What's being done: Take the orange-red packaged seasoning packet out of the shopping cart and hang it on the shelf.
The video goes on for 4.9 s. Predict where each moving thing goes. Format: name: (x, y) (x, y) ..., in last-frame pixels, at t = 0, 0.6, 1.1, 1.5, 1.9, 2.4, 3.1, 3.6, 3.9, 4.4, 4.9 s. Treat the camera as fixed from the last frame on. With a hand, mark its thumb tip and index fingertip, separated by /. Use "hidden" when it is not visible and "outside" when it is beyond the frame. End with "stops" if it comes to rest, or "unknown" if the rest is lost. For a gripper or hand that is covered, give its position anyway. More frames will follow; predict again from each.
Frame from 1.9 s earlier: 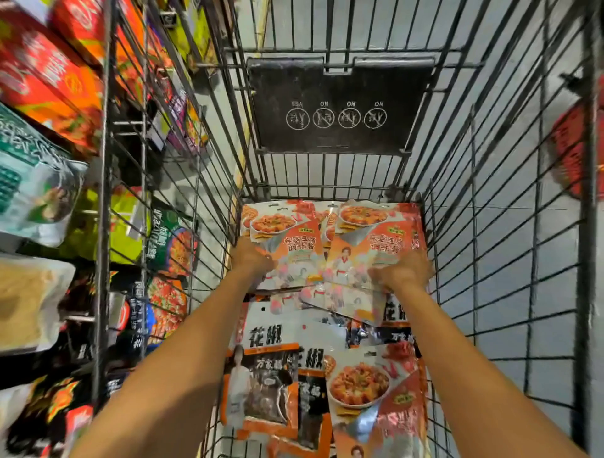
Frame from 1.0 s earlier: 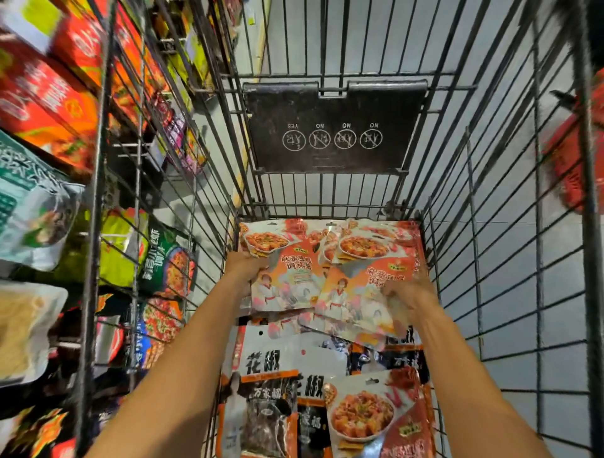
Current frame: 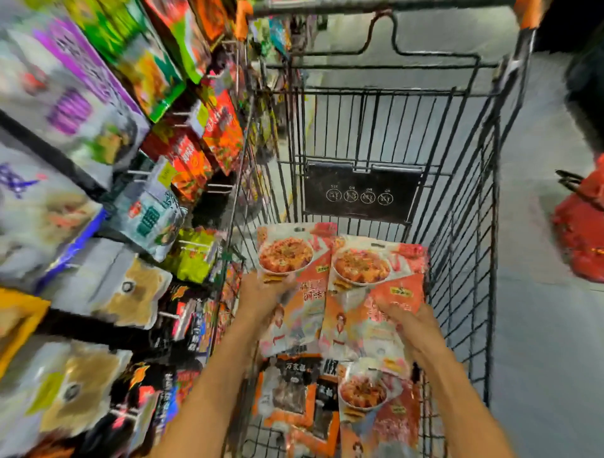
orange-red seasoning packet: (372, 302) outside hidden hidden hidden hidden hidden hidden hidden hidden hidden
right hand: (374, 296)/(388, 288) outside unknown

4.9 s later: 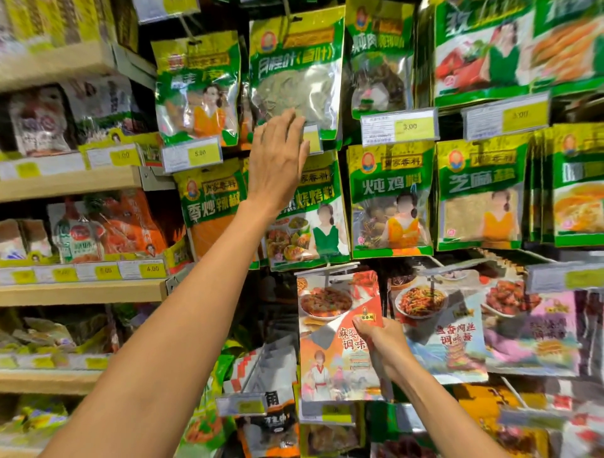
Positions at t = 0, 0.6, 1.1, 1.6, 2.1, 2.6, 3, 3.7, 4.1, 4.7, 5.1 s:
orange-red seasoning packet: (342, 333) (343, 324) (337, 310) (341, 325) hidden hidden hidden hidden hidden hidden hidden
left hand: (303, 140)/(296, 118) (298, 143)/(290, 120) (294, 149)/(288, 123) (431, 357)/(429, 345) outside outside outside unknown
right hand: (351, 323)/(351, 326) (359, 303)/(358, 316) (358, 306)/(376, 311) (470, 397)/(457, 408) outside unknown

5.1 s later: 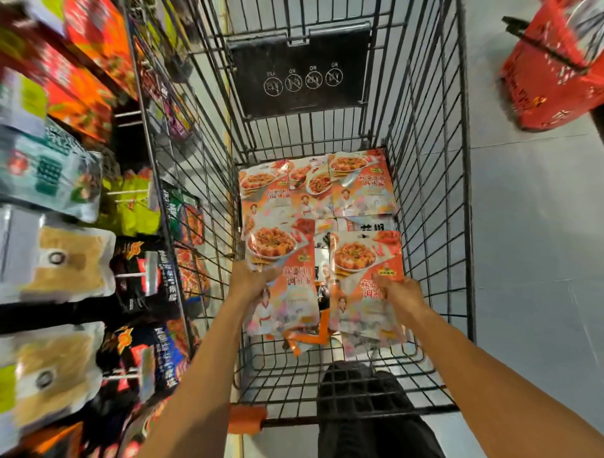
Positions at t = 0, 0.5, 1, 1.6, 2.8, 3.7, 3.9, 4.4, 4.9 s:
orange-red seasoning packet: (366, 283) (365, 294) (366, 243) hidden hidden hidden hidden hidden hidden
orange-red seasoning packet: (281, 274) (288, 296) (246, 294) hidden hidden hidden hidden hidden hidden
left hand: (276, 274)/(269, 278) (285, 297)/(276, 284) (248, 284)/(242, 266) unknown
right hand: (370, 279)/(375, 277) (367, 305)/(371, 295) (366, 250)/(368, 247) unknown

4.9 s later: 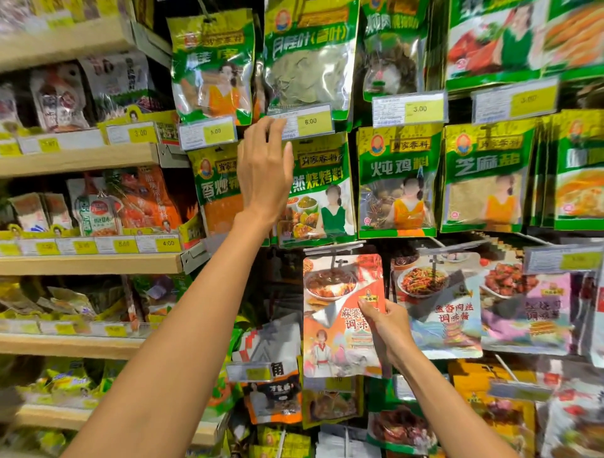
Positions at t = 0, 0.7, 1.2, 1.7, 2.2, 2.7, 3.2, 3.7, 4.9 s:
orange-red seasoning packet: (344, 315) (345, 299) (340, 293) (349, 297) hidden hidden hidden hidden hidden
left hand: (286, 143)/(278, 122) (306, 127)/(296, 104) (304, 130)/(296, 100) (426, 309)/(430, 309) outside outside outside outside outside
right hand: (359, 302)/(358, 308) (359, 289)/(361, 299) (362, 299)/(372, 304) (511, 378)/(491, 381) outside unknown

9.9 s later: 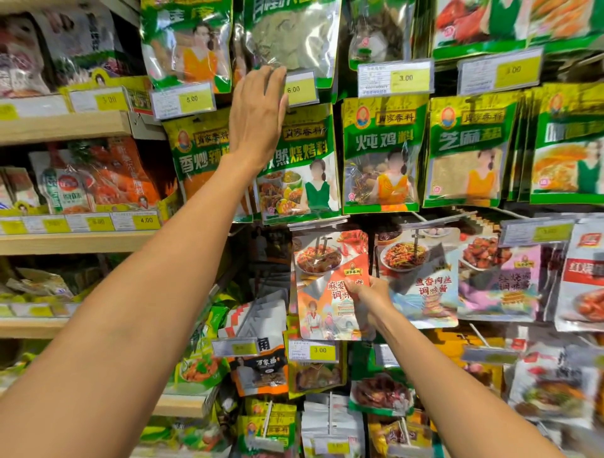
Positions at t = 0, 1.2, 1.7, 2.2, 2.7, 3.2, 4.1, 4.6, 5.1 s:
orange-red seasoning packet: (332, 283) (348, 287) stops
left hand: (281, 93)/(276, 67) (347, 219)/(349, 212) outside outside outside outside outside outside outside
right hand: (344, 283)/(346, 283) (420, 306)/(411, 310) outside outside outside outside outside outside outside

